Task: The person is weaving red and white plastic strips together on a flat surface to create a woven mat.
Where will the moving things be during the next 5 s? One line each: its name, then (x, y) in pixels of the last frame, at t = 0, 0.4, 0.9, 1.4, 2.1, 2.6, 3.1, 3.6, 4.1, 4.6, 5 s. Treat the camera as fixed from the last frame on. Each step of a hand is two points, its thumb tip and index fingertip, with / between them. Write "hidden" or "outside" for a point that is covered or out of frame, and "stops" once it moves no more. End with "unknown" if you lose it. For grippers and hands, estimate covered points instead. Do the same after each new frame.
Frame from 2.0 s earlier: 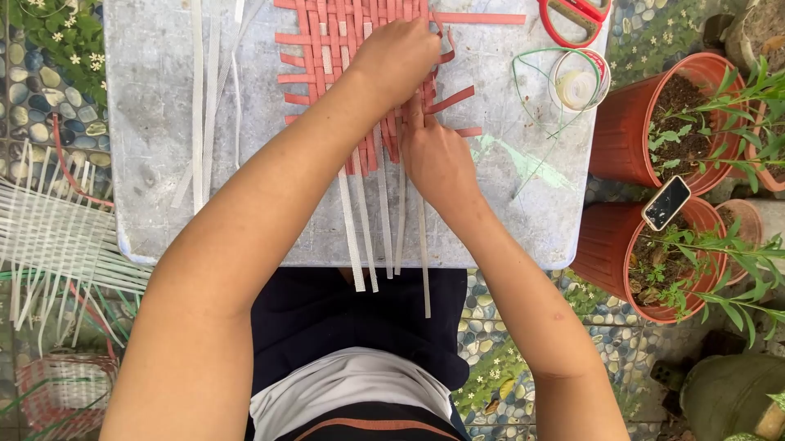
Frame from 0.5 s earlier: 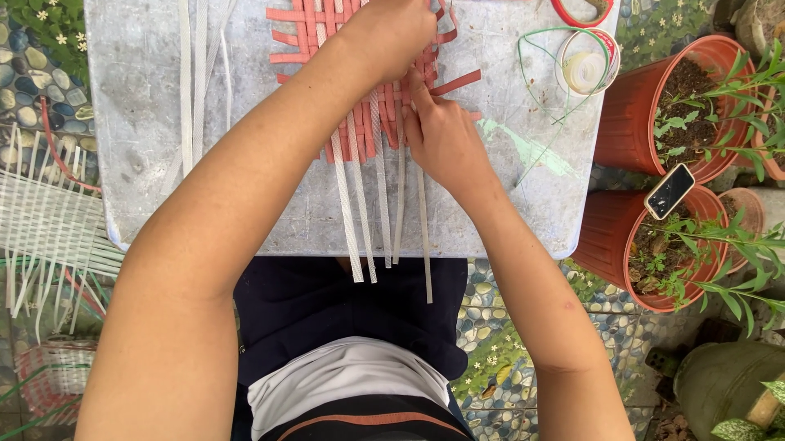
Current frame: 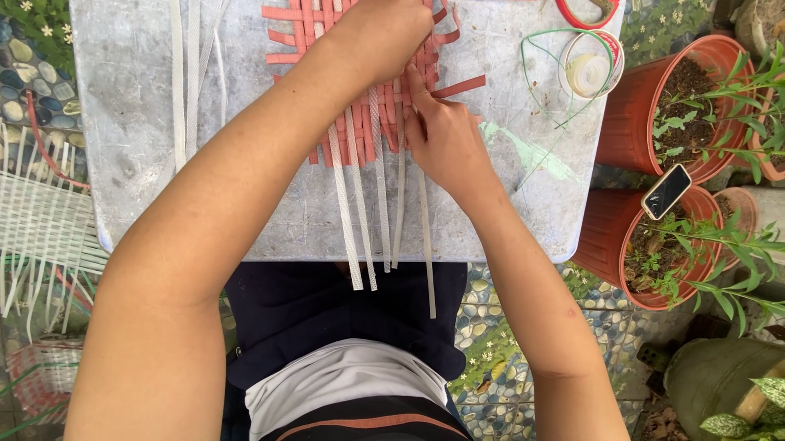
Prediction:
left hand: (385, 50)/(395, 55) (382, 51)/(399, 52) (381, 52)/(391, 65) (398, 60)/(416, 65) (411, 51)/(418, 65) (394, 51)/(407, 69) (390, 57)/(403, 70) (373, 56)/(395, 65) (381, 53)/(397, 66) (402, 64)/(411, 55) (399, 66)/(421, 32)
right hand: (413, 114)/(408, 70) (412, 115)/(411, 64) (409, 114)/(412, 70) (412, 117)/(408, 87) (413, 119)/(410, 88) (413, 118)/(409, 84) (414, 119)/(414, 77) (413, 114)/(414, 68) stops

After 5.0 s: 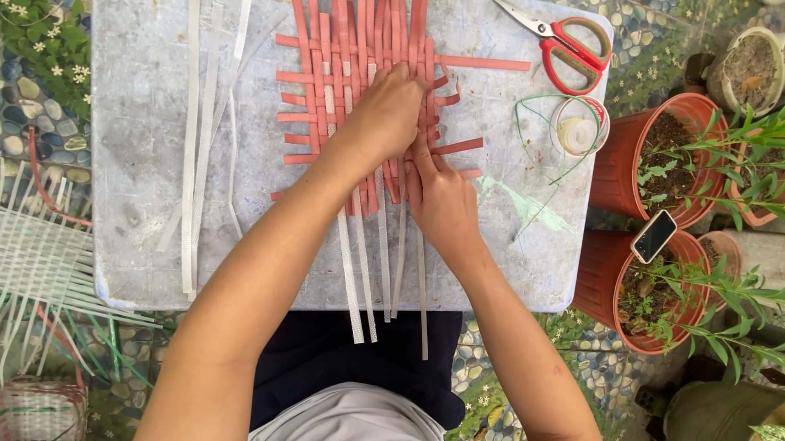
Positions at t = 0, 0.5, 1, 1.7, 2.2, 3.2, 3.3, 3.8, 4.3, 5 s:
white plastic strip: (420, 235) (422, 237) (421, 237) (419, 236) (420, 244) (416, 259) (416, 258) (420, 245) (431, 253) (428, 255)
left hand: (402, 128)/(423, 97) (393, 129)/(417, 100) (416, 122)/(414, 116) (400, 113)/(411, 116) (415, 138)/(426, 103) (410, 139)/(417, 131) (405, 146)/(413, 143) (411, 154)/(413, 148) (384, 141)/(406, 150) (365, 138)/(419, 111)
right hand: (411, 165)/(418, 130) (413, 167)/(415, 130) (414, 169)/(414, 135) (414, 171)/(414, 142) (404, 177)/(402, 157) (407, 205)/(417, 168) (406, 229)/(425, 191) (414, 274)/(427, 258) (435, 274)/(445, 304) (431, 274)/(435, 304)

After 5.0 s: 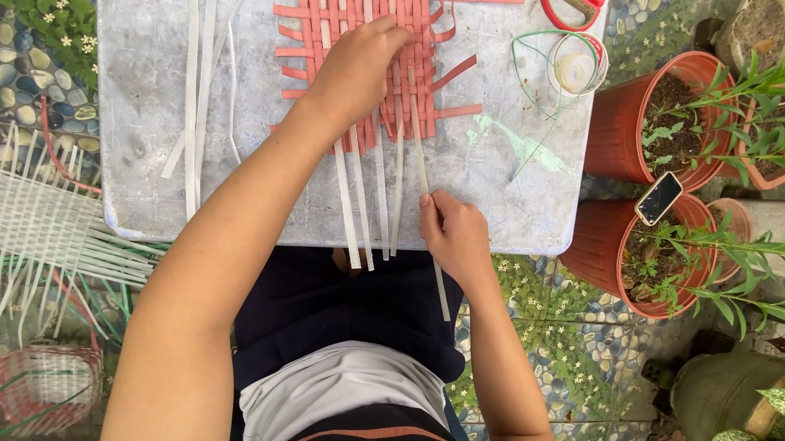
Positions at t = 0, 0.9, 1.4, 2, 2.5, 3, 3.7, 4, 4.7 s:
white plastic strip: (423, 181) (419, 174) (420, 172) (420, 176) (416, 163) stops
left hand: (360, 66)/(413, 37) (360, 54)/(379, 58) (402, 59)/(409, 49) (412, 73)/(410, 53) (414, 69)/(409, 42) (423, 61)/(405, 42) (403, 53)/(397, 51) (422, 60)/(414, 40) (415, 63)/(398, 43)
right hand: (426, 200)/(431, 230) (422, 193)/(441, 221) (420, 187)/(440, 216) (420, 186)/(429, 213) (414, 159)/(412, 189) (414, 145)/(406, 172) (414, 132)/(403, 152) (415, 132)/(402, 148) (414, 131)/(409, 161)

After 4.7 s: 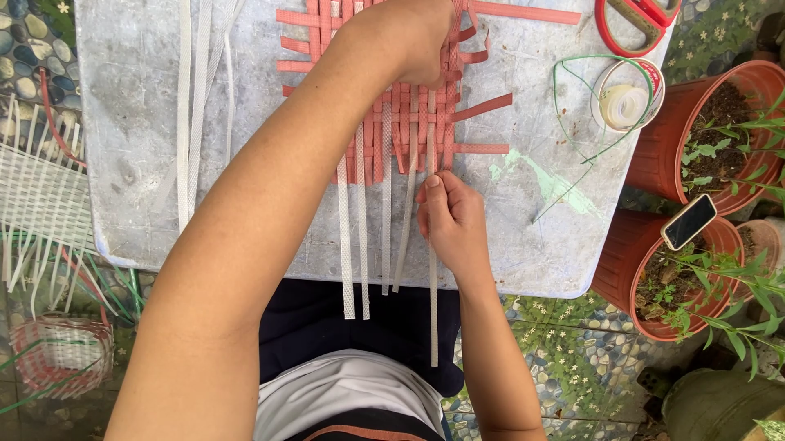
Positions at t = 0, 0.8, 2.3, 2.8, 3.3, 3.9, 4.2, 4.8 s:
left hand: (441, 86)/(423, 66) (421, 74)/(424, 76) (422, 68)/(428, 85) (417, 62)/(429, 83) (425, 101)/(436, 85) (422, 59)/(433, 76) (430, 57)/(449, 71) (423, 89)/(433, 90)
right hand: (433, 177)/(424, 207) (424, 182)/(412, 211) (429, 186)/(418, 221) (431, 186)/(431, 226) (434, 187)/(424, 222) (434, 190)/(432, 225) stops

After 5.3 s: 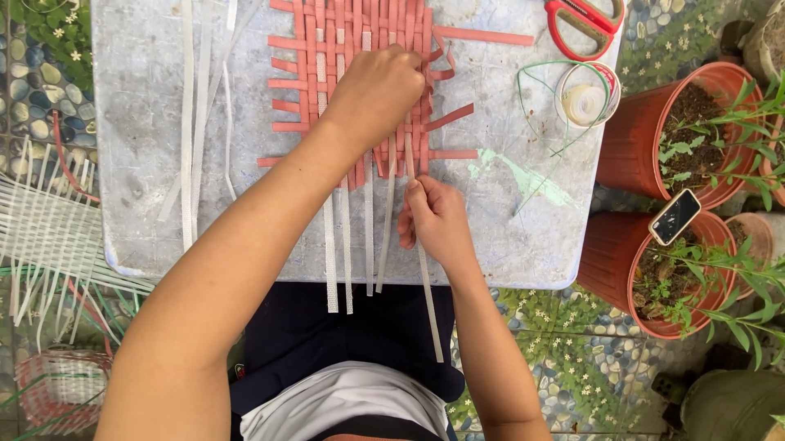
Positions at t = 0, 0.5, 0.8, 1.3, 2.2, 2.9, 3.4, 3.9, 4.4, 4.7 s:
white plastic strip: (416, 205) (417, 198) (416, 197) (416, 188) (413, 196) (414, 198) (414, 191) stops
left hand: (391, 83)/(400, 93) (410, 78)/(409, 90) (398, 79)/(405, 93) (381, 77)/(392, 90) (384, 76)/(405, 91) (395, 76)/(410, 94) (379, 78)/(396, 98) (373, 78)/(393, 93) (370, 81)/(398, 90) (379, 77)/(400, 89)

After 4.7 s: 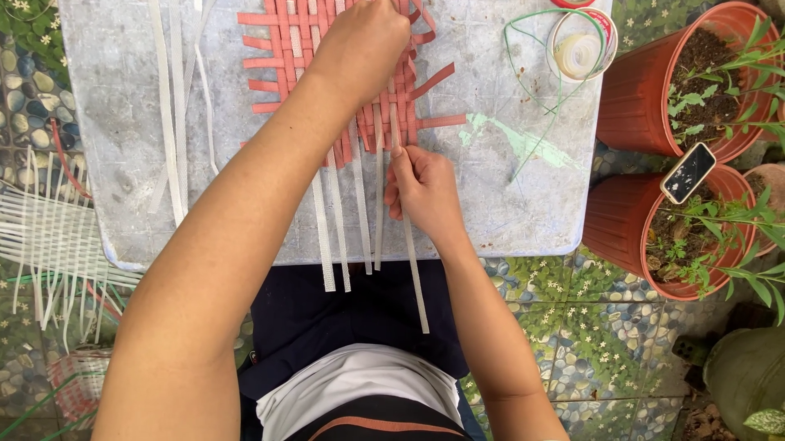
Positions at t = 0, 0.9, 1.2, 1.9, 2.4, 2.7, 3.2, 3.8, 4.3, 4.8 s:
left hand: (354, 48)/(377, 59) (356, 44)/(370, 59) (352, 47)/(374, 62) (367, 47)/(385, 64) (367, 53)/(381, 64) (362, 56)/(381, 50) (380, 51)/(393, 59) (377, 53)/(379, 70) (374, 51)/(382, 66) (384, 50)/(379, 63)

